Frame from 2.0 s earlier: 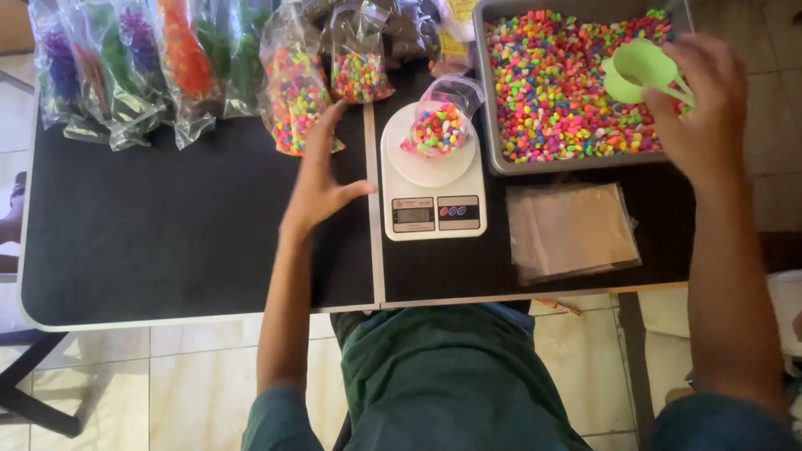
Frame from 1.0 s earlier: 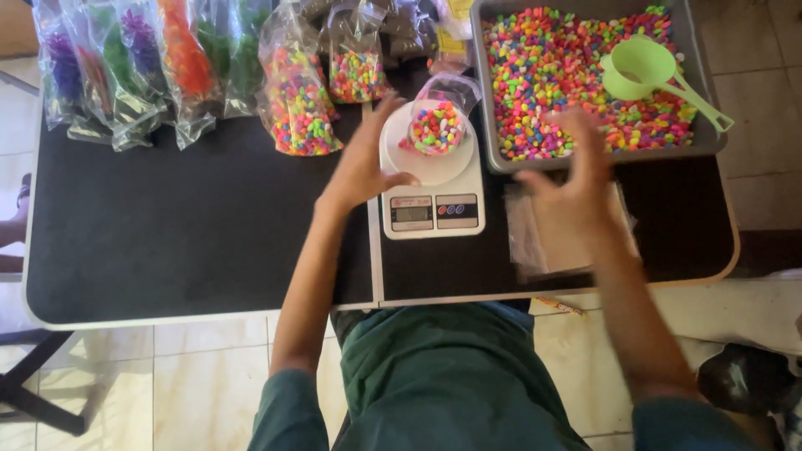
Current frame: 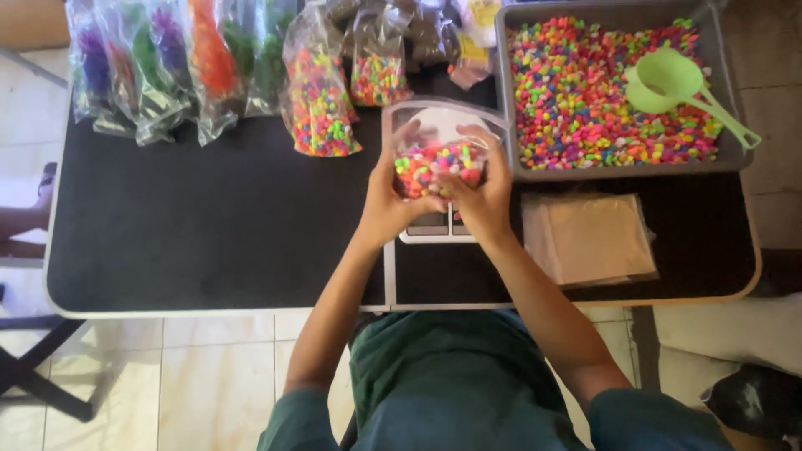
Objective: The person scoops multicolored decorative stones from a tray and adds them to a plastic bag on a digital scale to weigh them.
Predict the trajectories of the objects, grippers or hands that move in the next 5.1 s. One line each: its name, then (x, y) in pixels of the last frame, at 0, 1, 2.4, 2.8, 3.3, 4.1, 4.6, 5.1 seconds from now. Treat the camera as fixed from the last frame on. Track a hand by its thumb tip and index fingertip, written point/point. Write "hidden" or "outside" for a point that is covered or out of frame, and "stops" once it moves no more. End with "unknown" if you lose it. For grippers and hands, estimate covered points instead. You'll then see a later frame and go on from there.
clear bag full of colored stones: (439, 160) (363, 187) (313, 149) (308, 153) (323, 152) stops
left hand: (456, 210)/(420, 123) (362, 203)/(355, 170) (258, 140)/(275, 123) (252, 141)/(289, 115) (236, 167)/(250, 122) (562, 257)/(575, 229) (585, 229)/(575, 232) (597, 232)/(595, 230)
right hand: (435, 174)/(465, 128) (367, 198)/(381, 169) (302, 147)/(348, 108) (320, 135)/(347, 99) (355, 144)/(364, 113) (574, 252)/(590, 232) (591, 242)/(597, 238) (599, 240)/(607, 233)

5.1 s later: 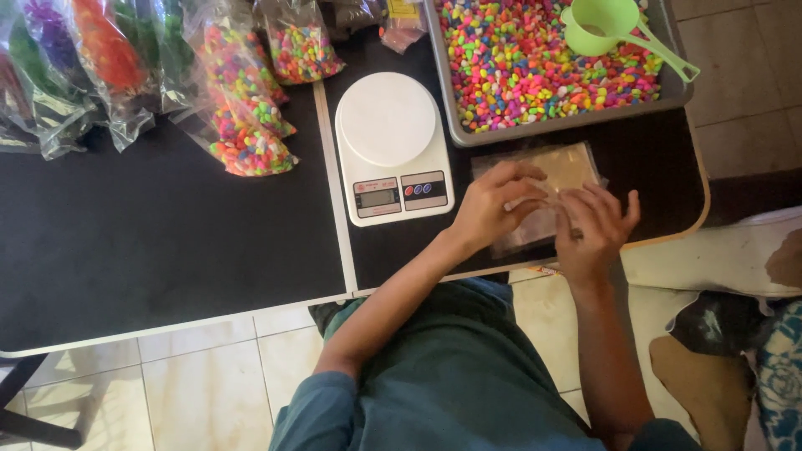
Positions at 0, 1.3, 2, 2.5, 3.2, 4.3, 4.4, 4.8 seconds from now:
clear plastic zip bag: (539, 199) (397, 149) (423, 167) (412, 163) (419, 167) (408, 148) (404, 142) (370, 128)
left hand: (547, 199)/(545, 197) (386, 164)/(375, 166) (390, 197)/(418, 164) (412, 232)/(409, 134) (430, 244)/(435, 123) (433, 212)/(410, 88) (431, 203)/(403, 84) (407, 161)/(357, 75)
right hand: (553, 204)/(559, 197) (390, 180)/(396, 168) (387, 216)/(419, 189) (404, 262)/(384, 184) (425, 266)/(394, 197) (432, 223)/(417, 182) (434, 217)/(415, 173) (616, 14)/outside

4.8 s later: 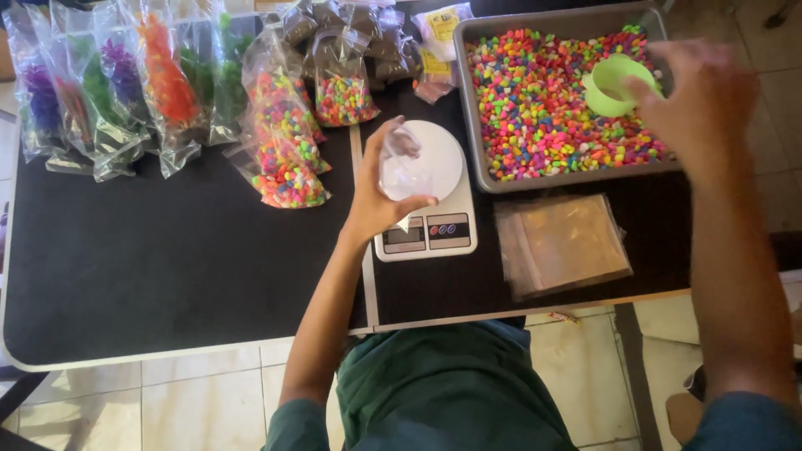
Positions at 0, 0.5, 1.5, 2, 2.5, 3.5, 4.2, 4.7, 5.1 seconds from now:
clear plastic zip bag: (403, 170) (393, 169) (393, 173) (394, 173) (396, 174) (392, 174) (397, 171) (434, 144) (435, 151)
green plastic scoop: (619, 85) (620, 86) (619, 39) (613, 58) (589, 82) (574, 66) (608, 96) (612, 62) (520, 81)
left hand: (435, 202)/(396, 124) (421, 193)/(385, 122) (416, 200)/(382, 127) (418, 201)/(381, 126) (419, 203)/(384, 125) (414, 203)/(376, 125) (423, 198)/(386, 124) (462, 172)/(412, 93) (467, 184)/(415, 98)
right hand: (628, 83)/(654, 48) (632, 115)/(673, 99) (618, 70)/(639, 81) (610, 90)/(627, 118) (581, 116)/(609, 133) (573, 105)/(589, 128) (614, 126)/(645, 140) (609, 98)/(618, 122) (530, 126)/(546, 147)

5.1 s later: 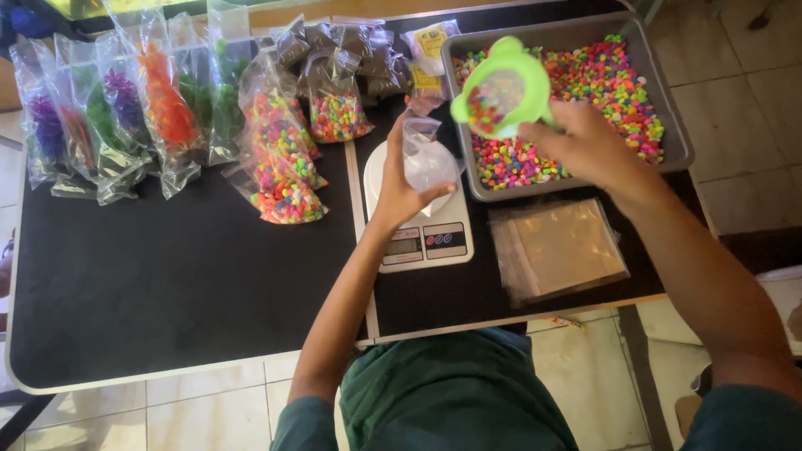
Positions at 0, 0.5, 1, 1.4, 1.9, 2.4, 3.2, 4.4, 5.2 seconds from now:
green plastic scoop: (503, 91) (451, 119) (449, 120) (449, 120) (446, 121) (447, 123) (458, 114) (431, 81) (429, 60)
left hand: (461, 191)/(407, 110) (460, 191)/(407, 109) (460, 189)/(409, 114) (459, 187)/(407, 112) (463, 189)/(411, 113) (458, 189)/(401, 114) (453, 182)/(400, 118) (410, 152)/(417, 150) (394, 162)/(416, 146)
right hand: (519, 133)/(536, 152) (473, 158)/(491, 161) (461, 161)/(483, 146) (461, 159)/(484, 146) (461, 160)/(482, 146) (463, 159)/(482, 152) (467, 151)/(486, 150) (428, 146)/(437, 134) (437, 118)/(446, 106)

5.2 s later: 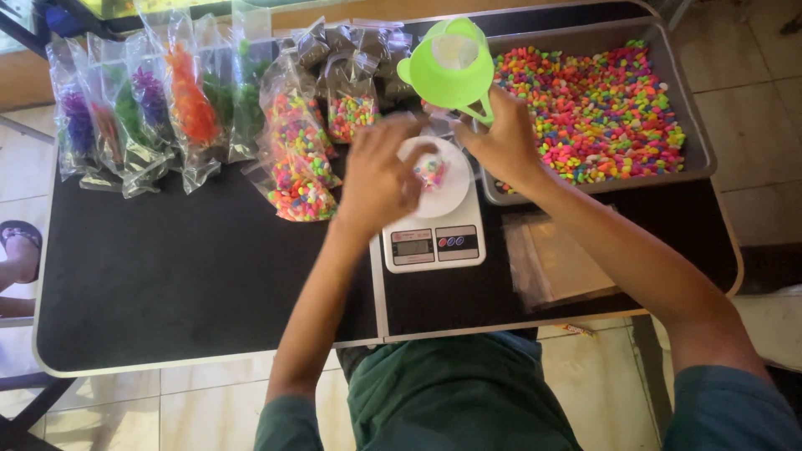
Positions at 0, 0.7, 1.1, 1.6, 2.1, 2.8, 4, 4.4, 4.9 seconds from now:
green plastic scoop: (450, 65) (453, 72) (448, 85) (528, 54) (703, 99) (634, 121) (596, 92) (602, 98) (618, 77)
left hand: (412, 166)/(433, 150) (421, 174)/(407, 170) (421, 173)/(416, 173) (431, 175)/(424, 167) (435, 181)/(426, 155) (436, 179)/(428, 174) (433, 178)/(428, 171) (435, 182)/(430, 168) (433, 179)/(421, 172)
right hand: (455, 123)/(465, 111) (462, 123)/(470, 97) (464, 130)/(479, 103) (548, 87)/(552, 75) (718, 125)/(752, 134) (637, 148)/(661, 165) (599, 123)/(615, 143) (614, 127)/(626, 148) (626, 112)/(641, 134)

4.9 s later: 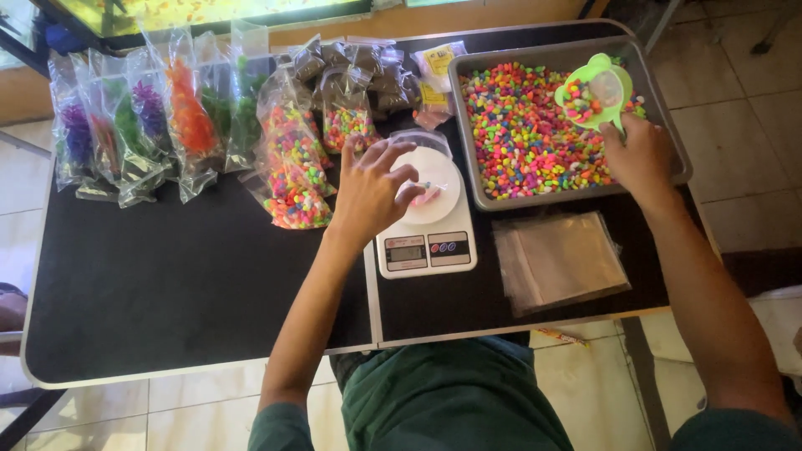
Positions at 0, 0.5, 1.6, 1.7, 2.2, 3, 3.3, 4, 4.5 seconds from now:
green plastic scoop: (595, 93) (600, 86) (590, 86) (582, 85) (455, 117) (424, 122) (437, 113) (647, 80) (588, 87)
right hand: (604, 125)/(619, 145) (608, 121)/(618, 137) (600, 122)/(613, 143) (590, 122)/(594, 146) (471, 170)/(474, 172) (448, 161)/(454, 163) (463, 149)/(468, 151) (651, 113)/(663, 126) (585, 123)/(598, 133)

